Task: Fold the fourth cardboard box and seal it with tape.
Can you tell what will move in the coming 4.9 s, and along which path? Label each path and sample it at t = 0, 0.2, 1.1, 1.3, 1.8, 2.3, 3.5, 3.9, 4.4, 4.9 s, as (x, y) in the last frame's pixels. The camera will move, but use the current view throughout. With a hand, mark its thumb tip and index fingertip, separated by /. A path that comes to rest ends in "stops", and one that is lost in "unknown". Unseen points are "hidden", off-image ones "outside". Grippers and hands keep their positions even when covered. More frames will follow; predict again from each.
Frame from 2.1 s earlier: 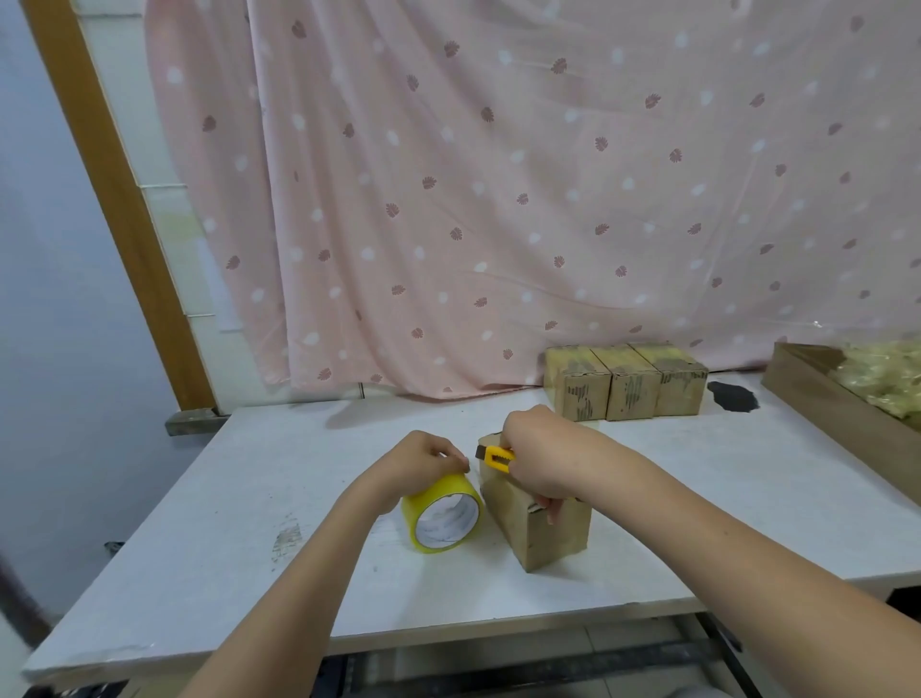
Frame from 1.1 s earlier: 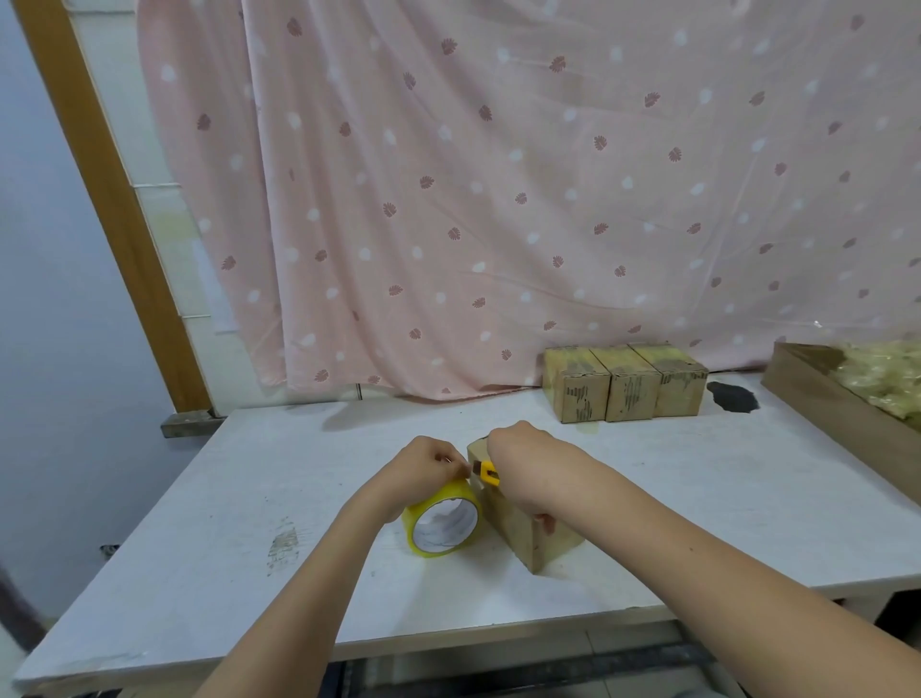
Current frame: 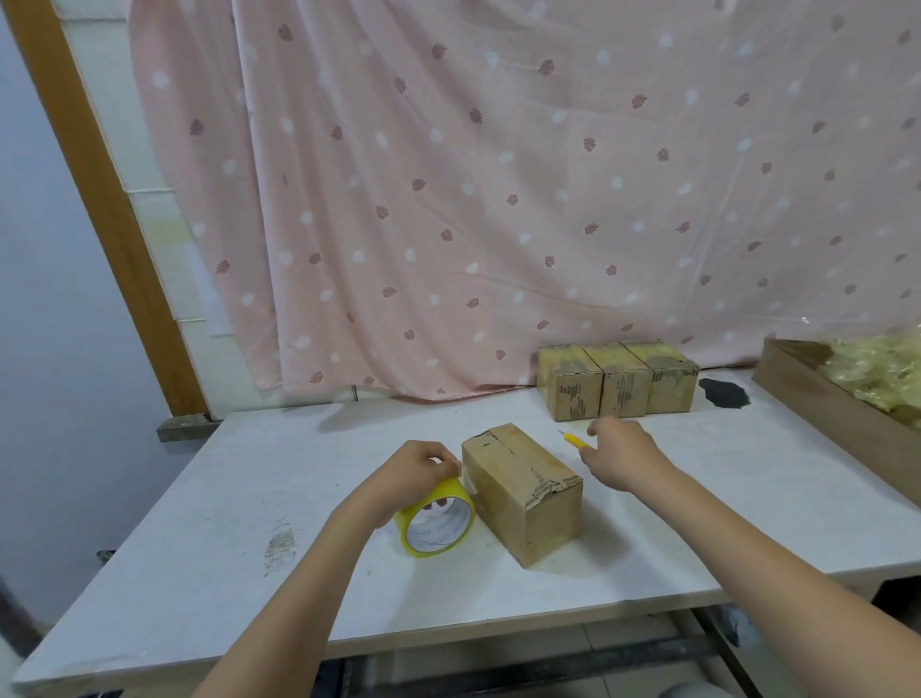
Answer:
yellow tape roll: (435, 518) (437, 517) (435, 518) (431, 522) (404, 526) (404, 526) (451, 468) (433, 450) (422, 472) (434, 488)
yellow utility knife: (584, 448) (592, 467) (606, 486) stops
left hand: (455, 463)/(458, 476) (456, 462)/(459, 475) (453, 461)/(455, 477) (450, 460)/(453, 476) (422, 465)/(423, 478) (422, 465)/(423, 478) (461, 420)/(469, 406) (457, 405)/(435, 428) (451, 429)/(401, 436) (465, 443)/(421, 447)
right hand: (585, 446)/(595, 439) (595, 474)/(602, 471) (471, 453)/(472, 429) (477, 450)/(473, 426) (489, 461)/(501, 420) (485, 456)/(508, 421) (486, 425)/(491, 427) (507, 410)/(510, 409) (529, 423)/(536, 426) (538, 425)/(545, 435)

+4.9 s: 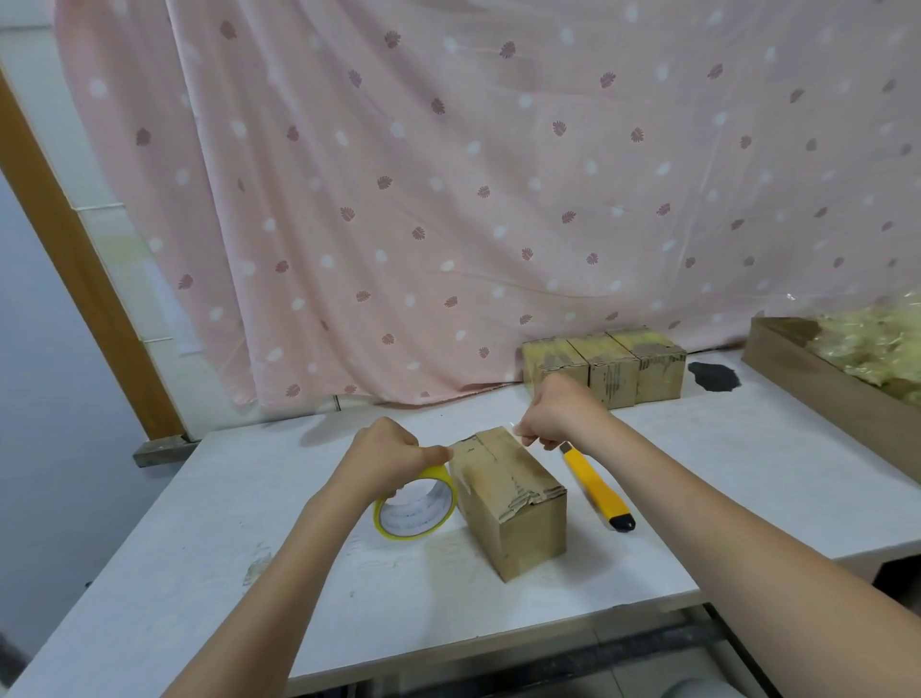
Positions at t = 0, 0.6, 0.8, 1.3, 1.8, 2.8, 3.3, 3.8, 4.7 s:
yellow tape roll: (414, 501) (414, 508) (417, 511) (420, 515) (423, 517) (431, 517) (404, 534) (412, 533) (426, 530)
left hand: (446, 451)/(398, 460) (448, 456)/(403, 463) (451, 458)/(404, 464) (456, 466)/(409, 469) (456, 466)/(413, 470) (440, 460)/(389, 478) (434, 480)/(374, 496) (444, 484)/(396, 489) (459, 474)/(418, 486)
right hand: (521, 427)/(530, 436) (515, 431)/(536, 416) (516, 431)/(536, 408) (517, 436)/(540, 436) (522, 448)/(509, 450) (468, 495)/(464, 434) (478, 488)/(466, 438) (483, 460)/(467, 439) (456, 476)/(509, 436)

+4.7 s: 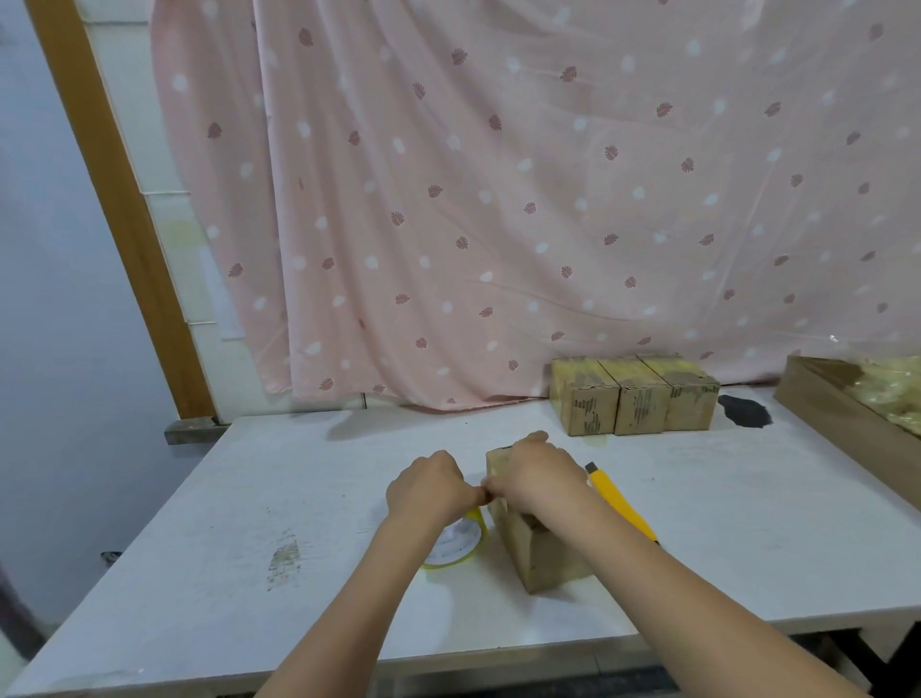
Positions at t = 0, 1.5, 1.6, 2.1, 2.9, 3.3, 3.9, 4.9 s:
yellow tape roll: (452, 535) (440, 535) (444, 536) (448, 536) (449, 540) (445, 544) (421, 556) (433, 550)
small cardboard box: (538, 522) (533, 535) (535, 536) (530, 538) (522, 539) (519, 540) (520, 541) (531, 543)
left hand: (488, 482)/(447, 491) (491, 494)/(439, 500) (497, 494)/(446, 502) (498, 492)/(450, 502) (466, 482)/(408, 493) (461, 486)/(410, 502) (458, 509)/(405, 501) (466, 474)/(418, 500)
right hand: (485, 485)/(538, 450) (540, 484)/(560, 508) (546, 487)/(563, 511) (513, 514)/(516, 475) (506, 498)/(502, 461) (494, 517)/(480, 468) (495, 514)/(482, 469) (469, 512)/(490, 491)

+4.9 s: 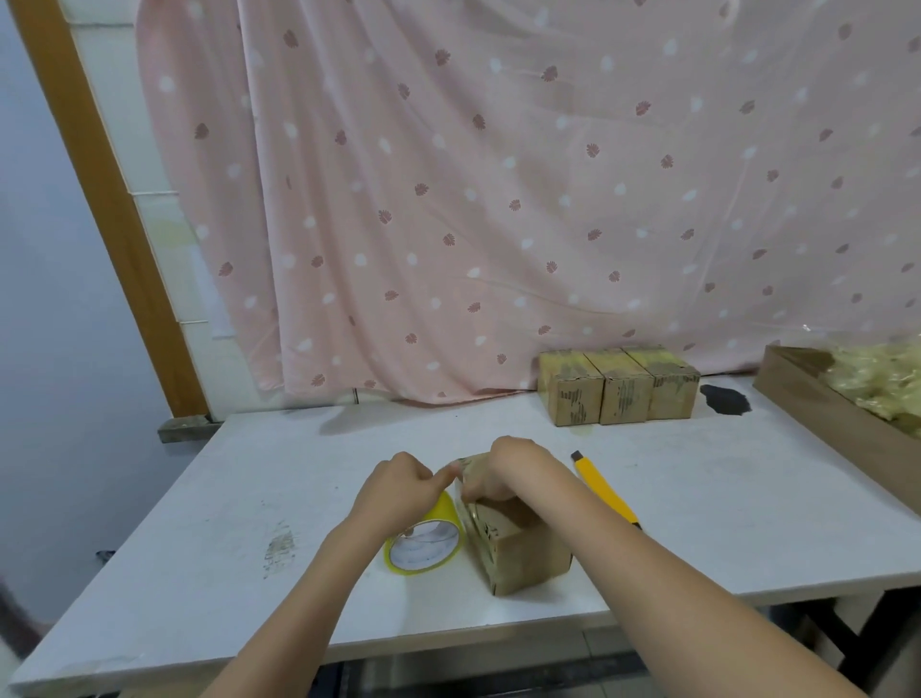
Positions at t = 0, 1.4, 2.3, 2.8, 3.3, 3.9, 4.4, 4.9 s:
yellow tape roll: (423, 535) (431, 522) (459, 514) (464, 518) (472, 509) (456, 528) (457, 527) (433, 501)
small cardboard box: (517, 527) (521, 512) (533, 520) (531, 504) (539, 506) (540, 508) (542, 513) (524, 513)
left hand: (454, 463)/(408, 488) (469, 482)/(411, 473) (491, 464)/(441, 473) (471, 463)/(434, 480) (483, 458)/(438, 472) (486, 483)/(442, 487) (493, 480)/(445, 487) (458, 457)/(406, 461)
right hand: (457, 498)/(478, 480) (515, 465)/(540, 491) (489, 501)/(503, 456) (503, 496)/(489, 459) (514, 485)/(500, 446) (517, 471)/(527, 437) (495, 475)/(525, 456) (496, 460)/(526, 464)

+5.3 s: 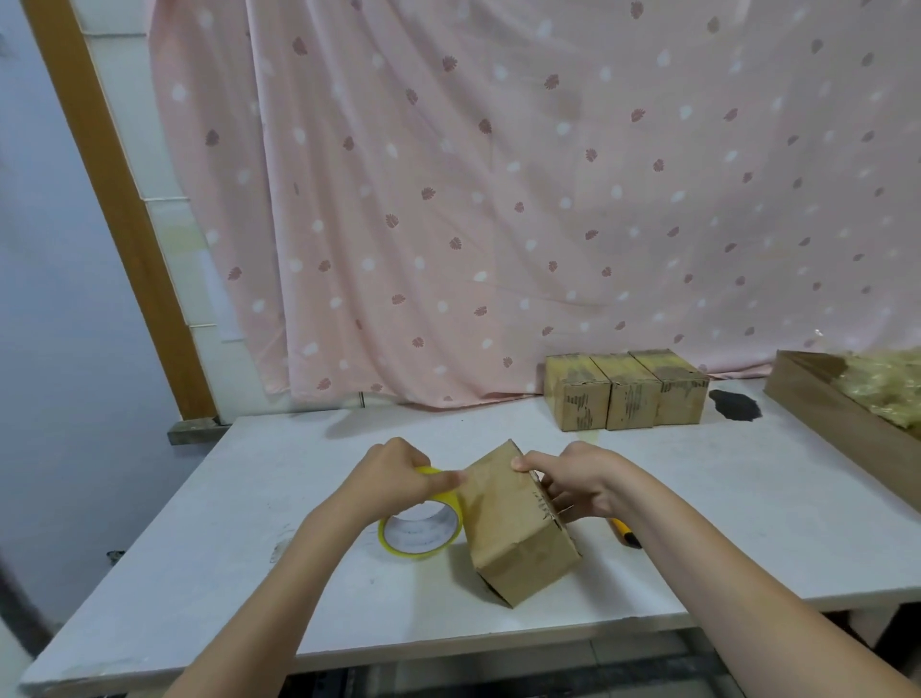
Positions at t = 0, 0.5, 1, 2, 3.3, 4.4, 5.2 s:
yellow tape roll: (420, 520) (428, 522) (449, 518) (433, 530) (431, 537) (426, 525) (467, 526)
small cardboard box: (517, 524) (520, 526) (530, 530) (524, 526) (533, 534) (526, 524) (542, 529)
left hand: (462, 471)/(410, 481) (466, 481)/(425, 495) (491, 480)/(450, 473) (462, 488)/(411, 488) (482, 496)/(435, 503) (470, 487)/(413, 480) (511, 479)/(468, 496)
right hand: (511, 468)/(537, 490) (525, 472)/(543, 493) (530, 460)/(527, 442) (496, 519)/(505, 459) (481, 494)/(521, 476) (522, 473)/(545, 503) (497, 525)/(518, 463)

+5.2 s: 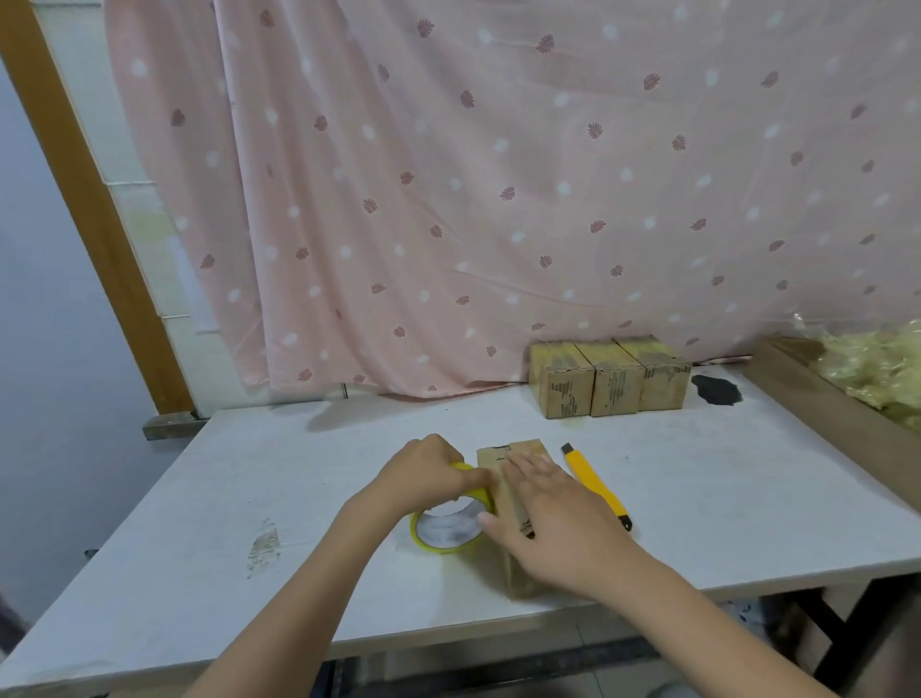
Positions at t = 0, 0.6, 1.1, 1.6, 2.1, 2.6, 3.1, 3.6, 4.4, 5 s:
yellow tape roll: (449, 515) (433, 515) (424, 528) (436, 527) (433, 523) (408, 508) (366, 526) (395, 528) (414, 526) (419, 530)
left hand: (493, 467)/(450, 485) (466, 469)/(410, 470) (465, 488)/(405, 485) (482, 485)/(431, 493) (452, 472)/(393, 482) (438, 462)/(374, 465) (413, 480)/(348, 477) (448, 489)/(391, 486) (470, 484)/(412, 486) (447, 476)/(392, 483)
right hand: (479, 514)/(501, 451) (500, 517)/(499, 447) (490, 508)/(501, 445) (482, 464)/(523, 460) (479, 469)/(514, 454) (482, 461)/(517, 461) (506, 455)/(531, 467) (533, 461)/(543, 478) (479, 487)/(503, 463) (473, 470)/(510, 458)

